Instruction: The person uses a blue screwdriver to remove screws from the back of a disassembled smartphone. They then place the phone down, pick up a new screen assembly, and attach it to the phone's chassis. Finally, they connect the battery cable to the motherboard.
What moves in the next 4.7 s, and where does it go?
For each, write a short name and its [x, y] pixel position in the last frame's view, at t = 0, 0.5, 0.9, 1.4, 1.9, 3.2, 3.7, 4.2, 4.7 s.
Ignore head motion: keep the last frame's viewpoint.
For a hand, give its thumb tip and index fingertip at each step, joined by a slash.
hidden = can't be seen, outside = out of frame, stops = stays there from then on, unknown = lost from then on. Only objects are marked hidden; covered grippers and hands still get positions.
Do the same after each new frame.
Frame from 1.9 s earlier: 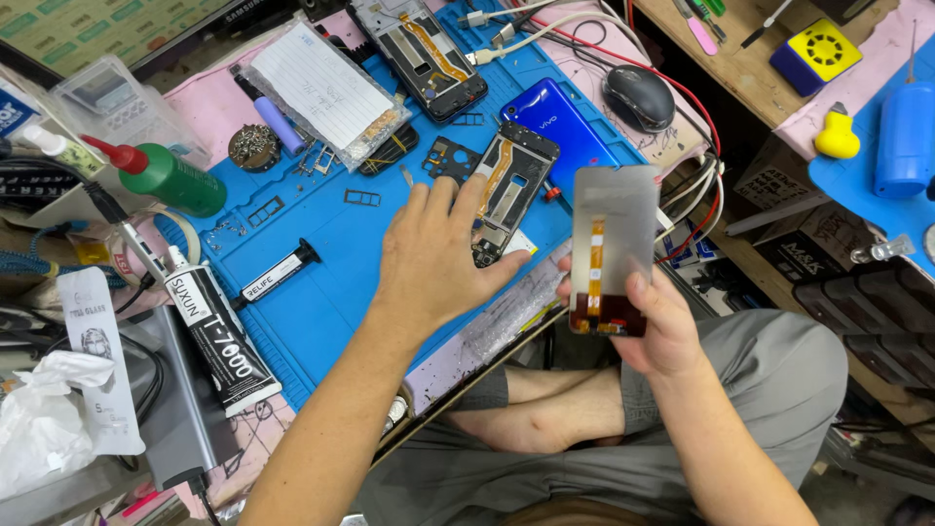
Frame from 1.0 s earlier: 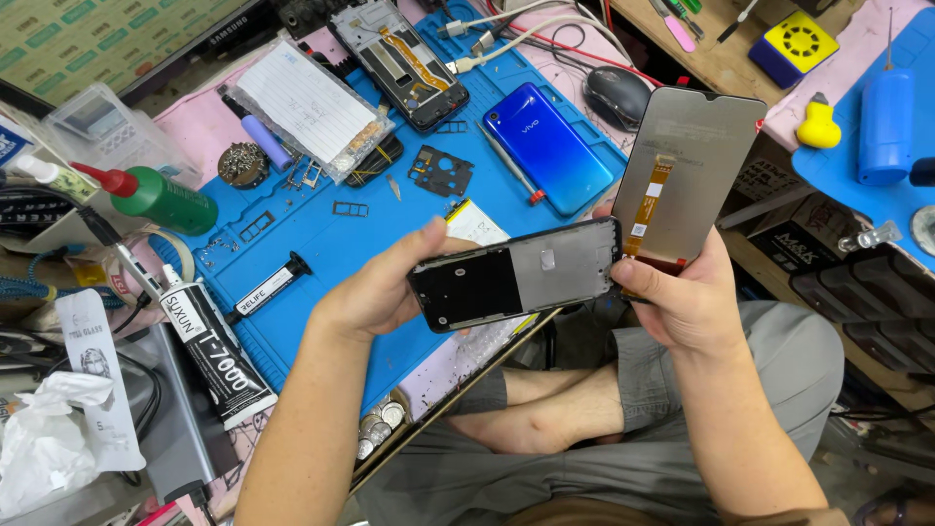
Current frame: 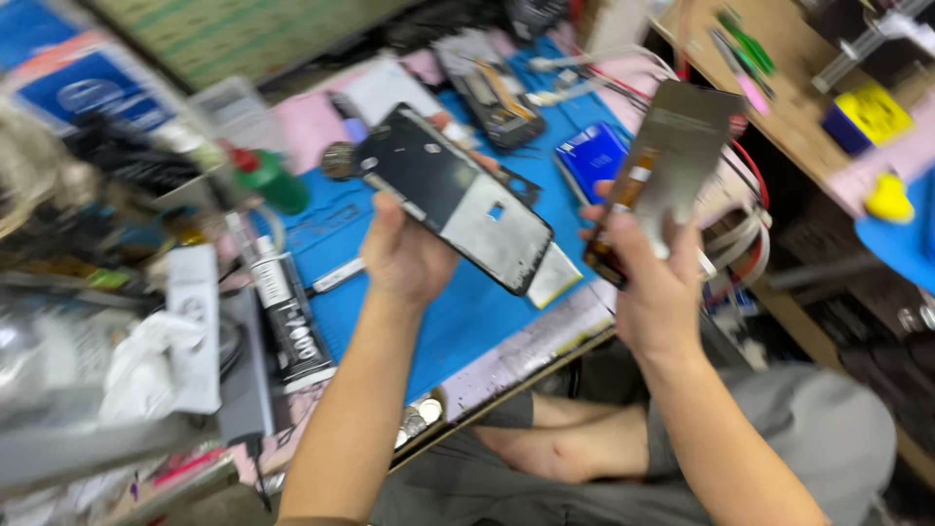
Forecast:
black phone chassis with exposed motherboard: [454, 199] [367, 196] [370, 194] [377, 186] [451, 213] [469, 242] [502, 255] [505, 274] [506, 278]
replacement screen assembly with orange flex cable: [662, 178] [419, 120] [416, 134] [458, 177] [472, 186] [469, 230] [504, 249] [512, 273] [520, 277]
left hand: [378, 205]/[443, 121] [274, 217]/[347, 110] [303, 223]/[350, 109] [309, 205]/[348, 107] [421, 217]/[433, 144] [437, 270]/[460, 159] [455, 270]/[479, 170] [460, 228]/[459, 201] [466, 229]/[467, 208]
right hand: [618, 216]/[631, 176] [457, 204]/[439, 119] [443, 221]/[431, 124] [472, 238]/[464, 159] [486, 233]/[486, 160] [489, 316]/[487, 218] [509, 332]/[514, 232] [515, 351]/[507, 261] [523, 344]/[496, 302]

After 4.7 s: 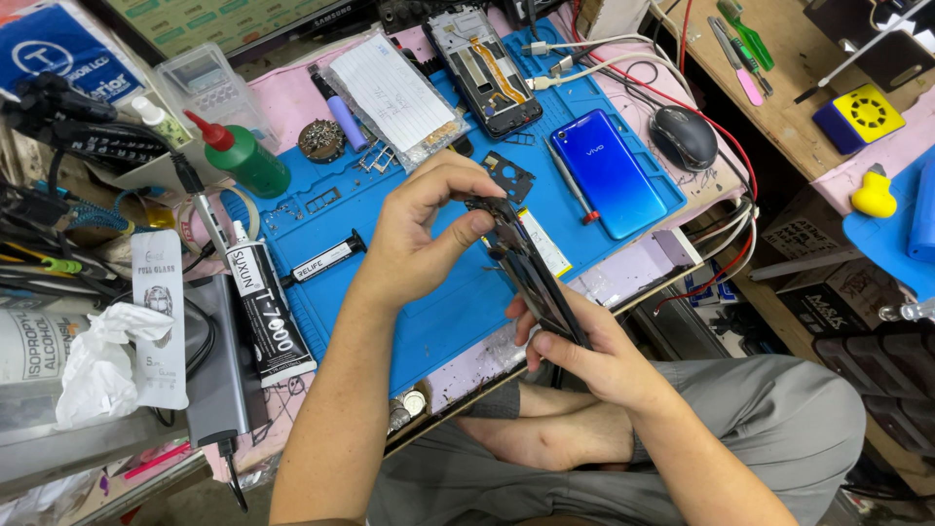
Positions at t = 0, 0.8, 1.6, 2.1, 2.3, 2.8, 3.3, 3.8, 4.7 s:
black phone chassis with exposed motherboard: [529, 272] [527, 241] [553, 262] [540, 263] [548, 264] [548, 260] stops
left hand: [495, 220]/[496, 198] [488, 202]/[475, 174] [509, 219]/[509, 198] [522, 308]/[543, 182] [524, 313]/[544, 188] [538, 332]/[561, 202] [536, 327]/[560, 200] [538, 327]/[561, 200] [547, 325]/[565, 195]
right hand: [540, 340]/[514, 296] [576, 291]/[575, 266] [596, 304]/[589, 289] [599, 300]/[577, 283] [615, 297]/[634, 253] [545, 293]/[565, 272] [552, 295]/[558, 276] [549, 293]/[552, 273] [546, 306]/[554, 271]

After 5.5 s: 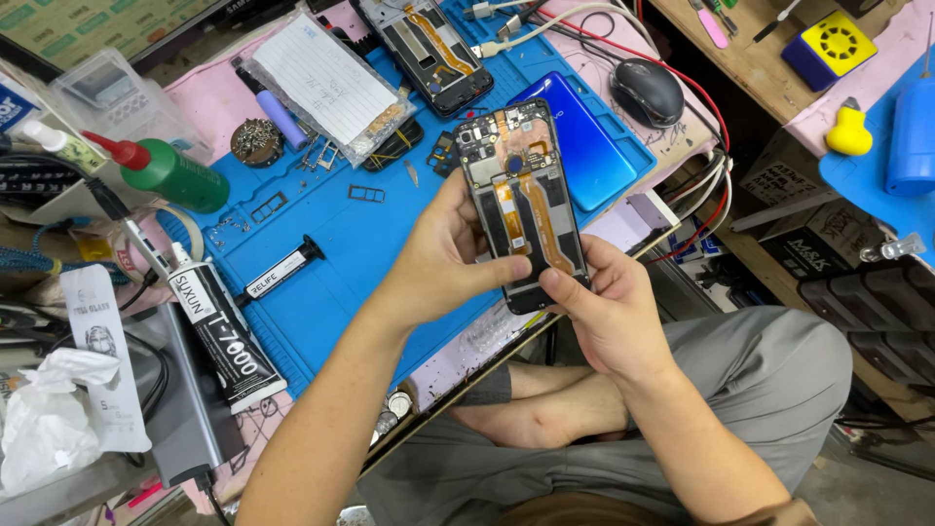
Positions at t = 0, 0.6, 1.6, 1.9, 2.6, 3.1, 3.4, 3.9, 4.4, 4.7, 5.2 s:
black phone chassis with exposed motherboard: [522, 205] [499, 225] [414, 161] [463, 181] [486, 197] [491, 217] [495, 223] [504, 223] [505, 228] [503, 227] [509, 232]
white phone battery with yellow edges: hidden hidden [558, 193] [518, 219] [502, 227] [501, 248] [503, 256] [512, 254] [513, 258] stops
left hand: [529, 266]/[508, 158] [489, 222]/[492, 202] [401, 156]/[398, 128] [458, 192]/[464, 163] [479, 227]/[483, 193] [483, 233]/[486, 198] [488, 244]/[495, 205] [496, 250]/[500, 214] [499, 251]/[504, 214] [498, 252]/[503, 211] [505, 257]/[511, 218]
right hand: [553, 272]/[542, 243] [533, 298]/[523, 261] [581, 190]/[574, 191] [548, 210]/[546, 210] [529, 218]/[548, 212] [529, 233]/[518, 207] [526, 203]/[514, 176] [533, 198]/[521, 185] [533, 199]/[521, 186] [533, 207]/[519, 182] [540, 212]/[529, 190]

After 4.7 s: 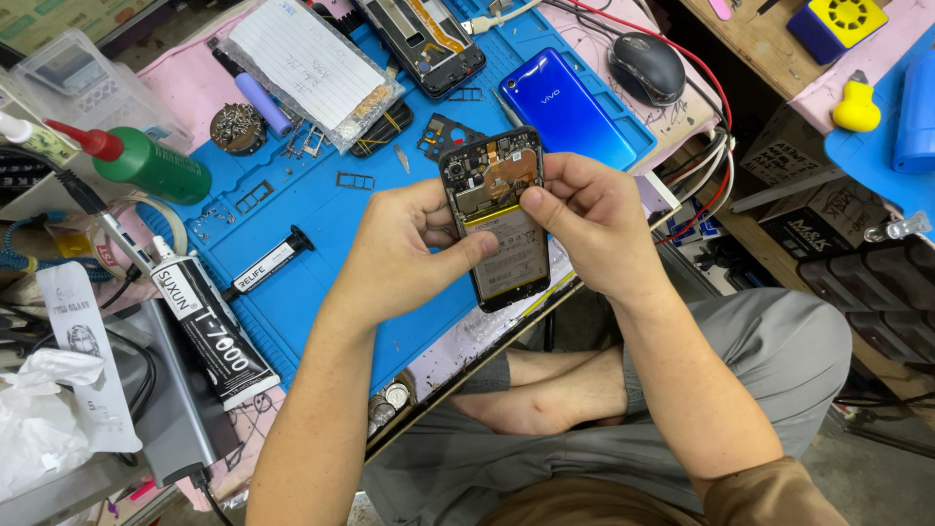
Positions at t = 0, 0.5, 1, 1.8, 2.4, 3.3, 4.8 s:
black phone chassis with exposed motherboard: [497, 218] [503, 222] [499, 211] [465, 175] [461, 179] [482, 177] [487, 180]
white phone battery with yellow edges: [505, 250] [510, 254] [511, 245] [484, 198] [463, 185] [487, 181] [497, 187]
black charging cable with red and black plug: hidden hidden hidden [606, 299] [578, 282] [524, 269] [544, 272]
left hand: [491, 243]/[496, 201] [499, 248]/[504, 208] [491, 230]/[491, 195] [453, 186]/[446, 158] [461, 198]/[446, 137] [496, 217]/[457, 127] [521, 231]/[470, 133]
right hand: [527, 196]/[512, 170] [534, 201]/[523, 178] [540, 183]/[528, 161] [655, 368]/[655, 360] [581, 313]/[548, 296] [535, 287]/[509, 271] [559, 277]/[556, 258]

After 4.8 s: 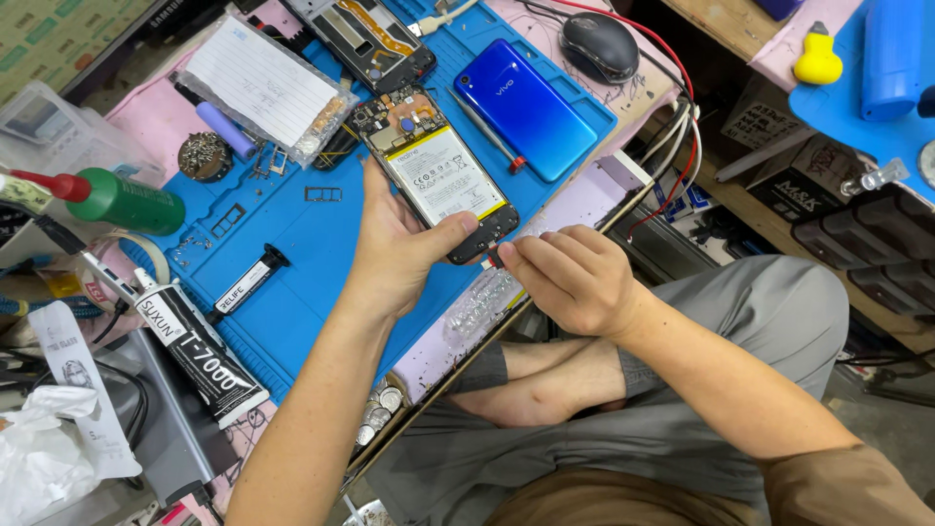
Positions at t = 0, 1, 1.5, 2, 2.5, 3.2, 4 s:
black phone chassis with exposed motherboard: [434, 172] [445, 173] [469, 175] [483, 178] [480, 203] [482, 209] [480, 196]
white phone battery with yellow edges: [444, 178] [455, 185] [482, 194] [495, 195] [493, 217] [496, 222] [495, 212]
left hand: [473, 219]/[413, 129] [479, 221]/[415, 126] [489, 245]/[436, 139] [476, 270]/[445, 144] [447, 203]/[452, 183] [452, 205]/[454, 187] [454, 200]/[462, 188]
right hand: [514, 259]/[505, 240] [483, 250]/[489, 162] [468, 233]/[473, 141] [472, 236]/[472, 155] [479, 267]/[467, 212] [485, 269]/[467, 216] [478, 258]/[473, 190]

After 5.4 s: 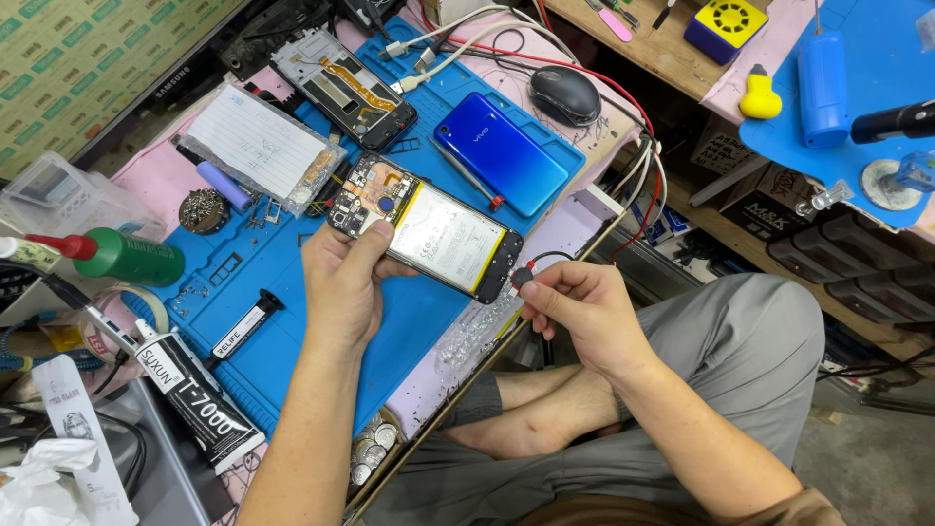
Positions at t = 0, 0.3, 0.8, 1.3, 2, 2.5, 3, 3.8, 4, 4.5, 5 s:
black phone chassis with exposed motherboard: [425, 226] [424, 222] [429, 228] [431, 227] [408, 225] [421, 230] [412, 222] [437, 230] [449, 235] [468, 241] [466, 248]
white phone battery with yellow edges: [446, 237] [444, 233] [450, 238] [452, 238] [412, 228] [429, 233] [436, 236] [459, 242] [471, 250] [485, 263] [486, 272]
black charging cable with red and black plug: [522, 278] [523, 270] [526, 277] [530, 276] [519, 279] [516, 275] [528, 272] [533, 279] [539, 291] hidden hidden
left hand: [383, 223]/[395, 207] [379, 219]/[389, 191] [385, 224]/[399, 207] [387, 224]/[395, 194] [350, 218]/[376, 206] [359, 220]/[391, 208] [362, 226]/[373, 200] [396, 228]/[408, 210] [413, 234]/[426, 217] [448, 246]/[462, 240] [446, 253]/[456, 228]
right hand: [531, 290]/[526, 294] [534, 283]/[526, 290] [536, 287]/[531, 293] [542, 276]/[528, 278] [533, 287]/[513, 275] [527, 277]/[514, 274] [532, 273]/[522, 279] [551, 271]/[555, 259] [500, 307]/[516, 232] [467, 300]/[484, 217] [465, 310]/[472, 223]

